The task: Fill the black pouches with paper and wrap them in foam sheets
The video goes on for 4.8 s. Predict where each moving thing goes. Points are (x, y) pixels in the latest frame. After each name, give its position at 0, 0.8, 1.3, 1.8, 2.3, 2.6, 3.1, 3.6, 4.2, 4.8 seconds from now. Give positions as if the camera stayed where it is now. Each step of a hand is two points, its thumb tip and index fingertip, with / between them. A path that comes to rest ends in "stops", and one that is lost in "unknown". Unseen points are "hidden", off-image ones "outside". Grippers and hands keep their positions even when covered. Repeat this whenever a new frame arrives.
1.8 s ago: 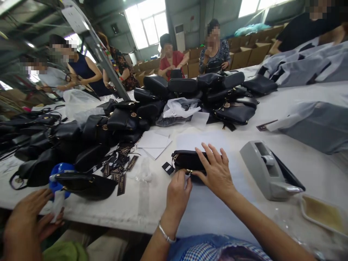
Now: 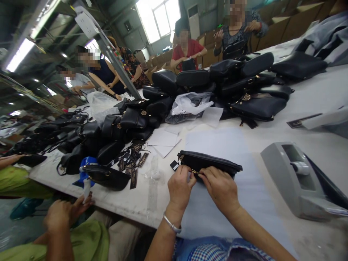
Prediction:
black zippered pouch with hang tag: (209, 167) (215, 220) (209, 207) (204, 193) (206, 193) (205, 192) (203, 190) (199, 187) (200, 181) (208, 182)
left hand: (190, 174)/(191, 171) (190, 200)/(194, 195) (194, 200)/(196, 190) (196, 196)/(198, 192) (196, 195)/(199, 192) (196, 195)/(198, 189) (197, 197)/(198, 192) (193, 195)/(194, 192) (193, 178)/(197, 173) (195, 181)/(201, 179)
right hand: (201, 173)/(201, 172) (200, 194)/(201, 189) (196, 183)/(200, 186) (199, 188)/(200, 185) (202, 188)/(206, 185) (202, 188)/(205, 185) (198, 187)/(197, 183) (195, 185)/(194, 180) (200, 176)/(192, 169) (209, 193)/(201, 186)

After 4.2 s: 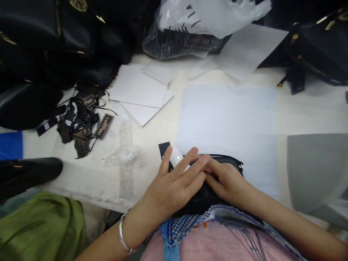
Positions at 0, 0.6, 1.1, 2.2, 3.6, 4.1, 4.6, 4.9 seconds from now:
black zippered pouch with hang tag: (208, 188) (218, 188) (221, 190) (223, 212) (225, 190) (243, 211) (190, 250) (175, 238)
left hand: (195, 180)/(203, 173) (197, 183)/(205, 178) (198, 199)/(209, 195) (203, 215)/(214, 211) (212, 201)/(204, 205) (237, 243)/(219, 232) (163, 244)/(162, 240) (161, 237)/(147, 224)
right hand: (204, 173)/(192, 160) (219, 206)/(207, 193) (217, 208)/(206, 200) (212, 221)/(203, 214) (220, 208)/(209, 204) unknown

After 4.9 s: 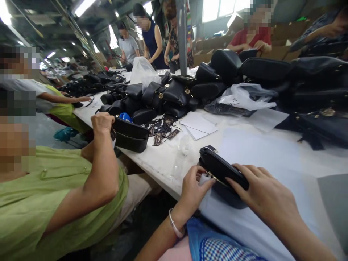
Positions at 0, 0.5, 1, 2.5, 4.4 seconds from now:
black zippered pouch with hang tag: (224, 178) (221, 183) (225, 179) (265, 192) (263, 192)
left hand: (213, 181)/(206, 172) (210, 179)/(208, 169) (213, 175)/(209, 168) (212, 180)/(226, 178) (247, 207)/(263, 191)
right hand: (231, 178)/(234, 168) (211, 167)/(213, 150) (220, 165)/(219, 151) (289, 222)/(266, 204) unknown

